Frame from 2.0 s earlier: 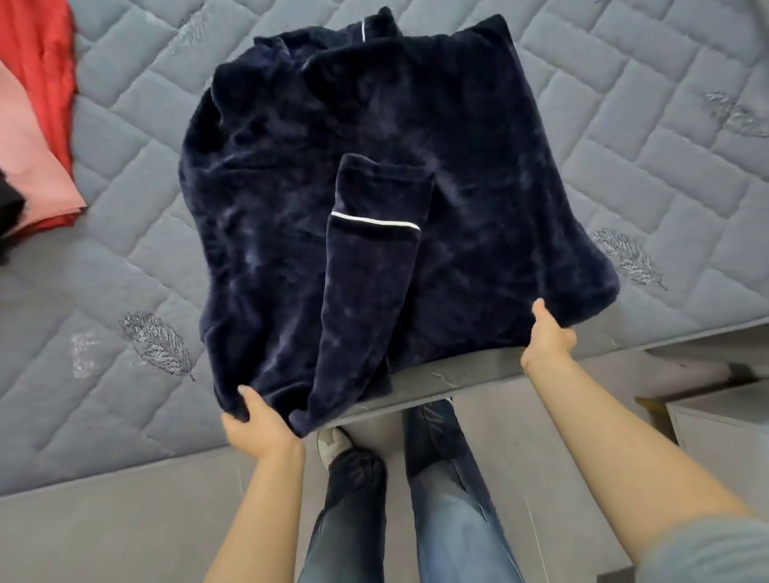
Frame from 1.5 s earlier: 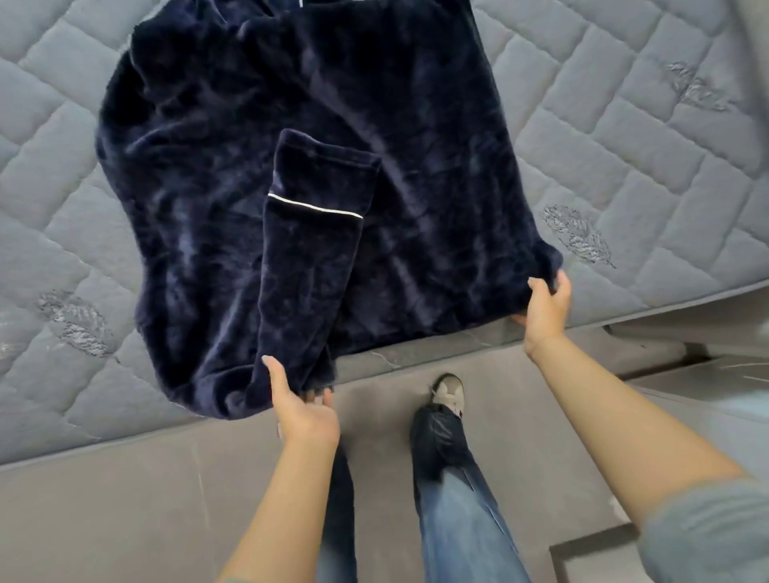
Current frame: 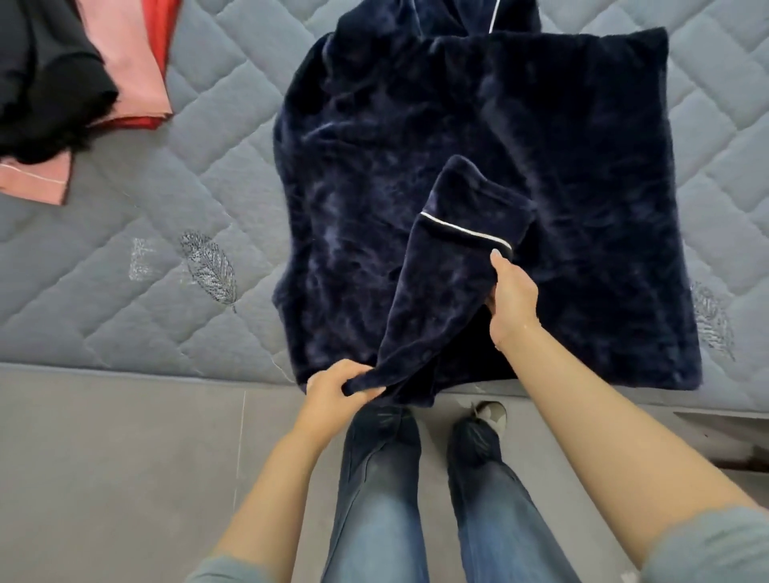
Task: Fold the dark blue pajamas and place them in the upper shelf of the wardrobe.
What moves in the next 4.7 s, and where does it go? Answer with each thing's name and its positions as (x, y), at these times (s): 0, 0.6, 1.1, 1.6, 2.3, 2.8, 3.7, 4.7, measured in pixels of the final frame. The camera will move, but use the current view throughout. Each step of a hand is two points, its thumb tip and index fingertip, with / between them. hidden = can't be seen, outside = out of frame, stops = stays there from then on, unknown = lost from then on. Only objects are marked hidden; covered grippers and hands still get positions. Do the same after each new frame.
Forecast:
dark blue velvet pajama top: (481, 210) (478, 235) (492, 253) (497, 225) (497, 168) (487, 179) (485, 236) (480, 215)
left hand: (381, 387)/(381, 377) (354, 395)/(314, 389) (352, 401)/(344, 394) (320, 370)/(328, 361) (320, 268)/(327, 262) (305, 263)/(308, 281) (379, 379)/(373, 371) (378, 220)/(379, 235)
right hand: (489, 255)/(489, 269) (495, 459)/(491, 461) (555, 403)/(545, 398) (645, 348)/(643, 363) (635, 268)/(624, 273) (653, 254)/(626, 259) (425, 422)/(420, 379) (515, 278)/(479, 298)

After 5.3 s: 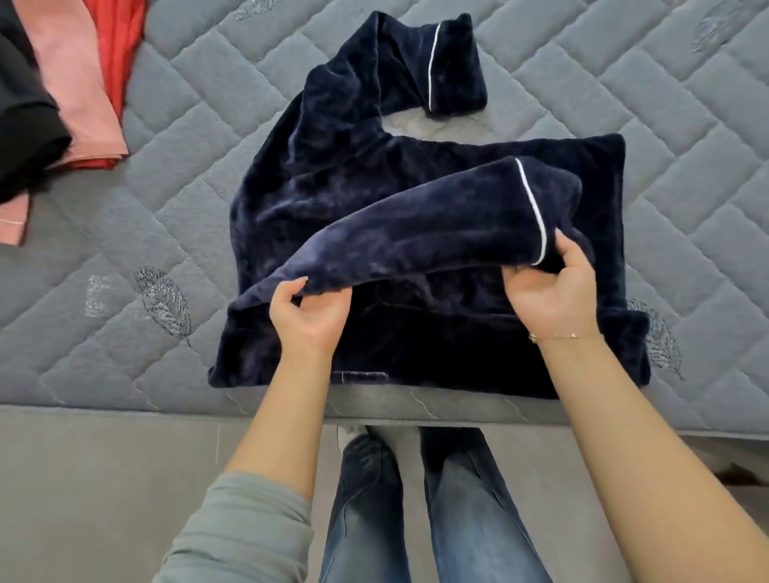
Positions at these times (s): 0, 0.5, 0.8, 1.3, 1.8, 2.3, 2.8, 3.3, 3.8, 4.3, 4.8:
dark blue velvet pajama top: (427, 252) (433, 266) (436, 267) (432, 266) (438, 252) (456, 249) (430, 285) (412, 266) (415, 270) (428, 310) (422, 303)
left hand: (319, 281)/(321, 256) (353, 339)/(371, 337) (365, 346)/(376, 346) (433, 338)/(432, 299) (423, 265)/(412, 240) (450, 165)/(443, 153) (452, 309)/(465, 284) (349, 163)/(332, 142) (328, 243)/(322, 237) (256, 277)/(282, 255) (254, 225)/(251, 228)
right hand: (541, 239)/(525, 224) (589, 366)/(575, 352) (583, 390)/(591, 374) (486, 343)/(490, 308) (543, 269)/(540, 241) (561, 174)/(565, 156) (606, 327)/(581, 285) (449, 149)/(463, 145) (459, 174)/(452, 158) (443, 217)/(470, 243) (453, 252)/(455, 251)

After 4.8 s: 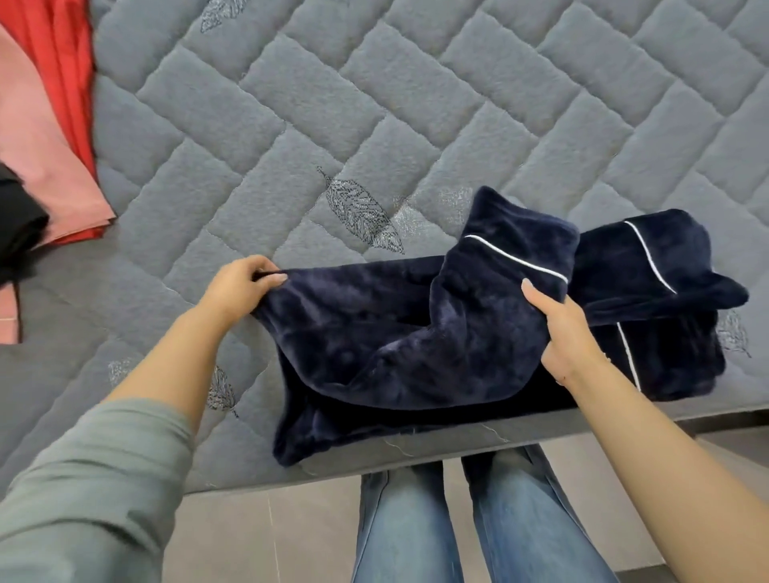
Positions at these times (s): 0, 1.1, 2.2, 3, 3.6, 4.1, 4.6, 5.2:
dark blue velvet pajama top: (481, 331) (495, 328) (531, 320) (547, 338) (416, 344) (379, 342) (379, 351) (369, 377)
left hand: (282, 277)/(277, 279) (504, 298)/(505, 267) (687, 320)/(721, 269) (583, 255)/(624, 270) (391, 326)/(382, 309) (299, 341)/(285, 339) (314, 369)/(315, 360) (380, 386)/(390, 361)
right hand: (519, 282)/(514, 274) (661, 317)/(663, 316) (741, 320)/(707, 333) (710, 264)/(655, 270) (499, 312)/(495, 284) (365, 338)/(368, 292) (391, 411)/(383, 352) (494, 403)/(511, 377)

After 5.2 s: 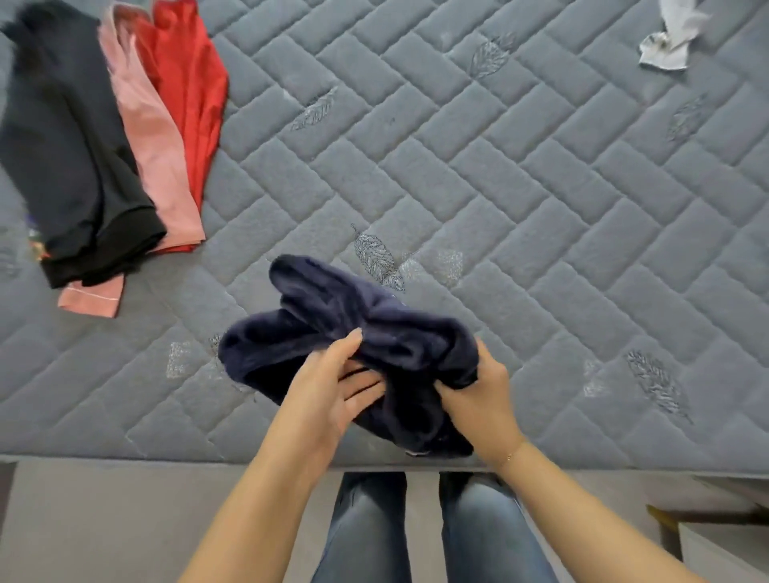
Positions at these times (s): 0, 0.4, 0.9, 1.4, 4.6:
dark blue velvet pajama top: (361, 349) (449, 325) (463, 333) (457, 335) hidden
left hand: (364, 334)/(372, 329) (412, 328)/(399, 304) (405, 332)/(406, 335) (416, 312)/(397, 317) unknown
right hand: (431, 364)/(438, 343) (515, 307)/(506, 311) (519, 334)/(517, 346) (501, 339)/(519, 349) unknown

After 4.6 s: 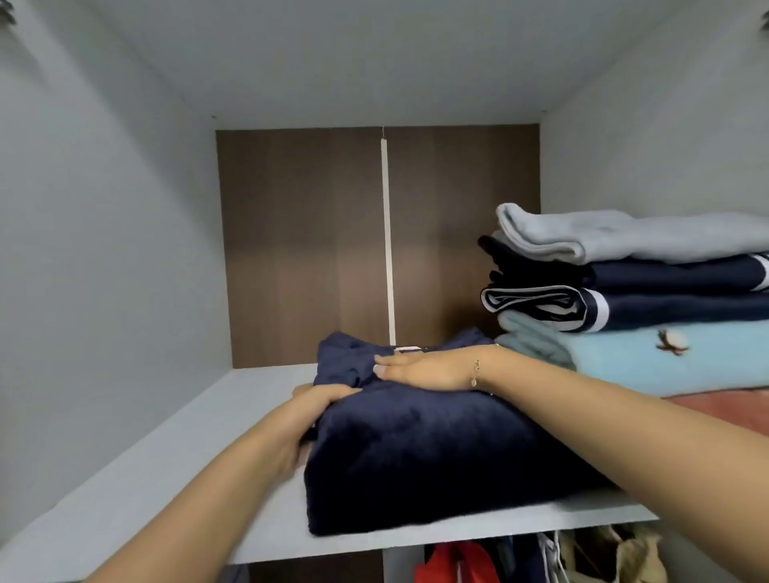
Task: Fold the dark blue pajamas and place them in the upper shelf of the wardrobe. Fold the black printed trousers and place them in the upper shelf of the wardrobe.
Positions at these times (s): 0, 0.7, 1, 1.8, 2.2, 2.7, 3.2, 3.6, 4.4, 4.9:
left hand: (365, 401)/(349, 394) (405, 372)/(397, 360) (402, 360)/(404, 366) unknown
right hand: (370, 368)/(370, 362) (429, 385)/(422, 359) (455, 350)/(435, 349) unknown

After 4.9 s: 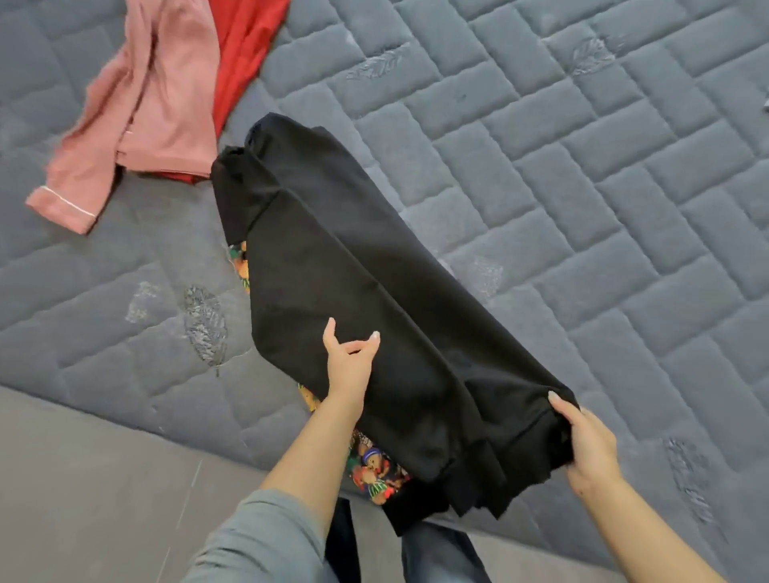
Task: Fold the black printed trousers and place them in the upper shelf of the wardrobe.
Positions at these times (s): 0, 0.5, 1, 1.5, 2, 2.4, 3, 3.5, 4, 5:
black garment with colorful bear print: (379, 319) (367, 316) (343, 335) (315, 316) (354, 337) (380, 365) hidden hidden hidden (515, 235)
left hand: (375, 332)/(334, 319) (294, 300)/(259, 312) (277, 370)/(278, 350) (212, 277)/(201, 262) (252, 221)/(203, 180) (242, 195)/(255, 185) unknown
right hand: (544, 395)/(544, 402) (481, 392)/(482, 366) (320, 279)/(324, 262) (241, 213)/(233, 212) (380, 308)/(368, 301) (449, 341)/(453, 328) unknown

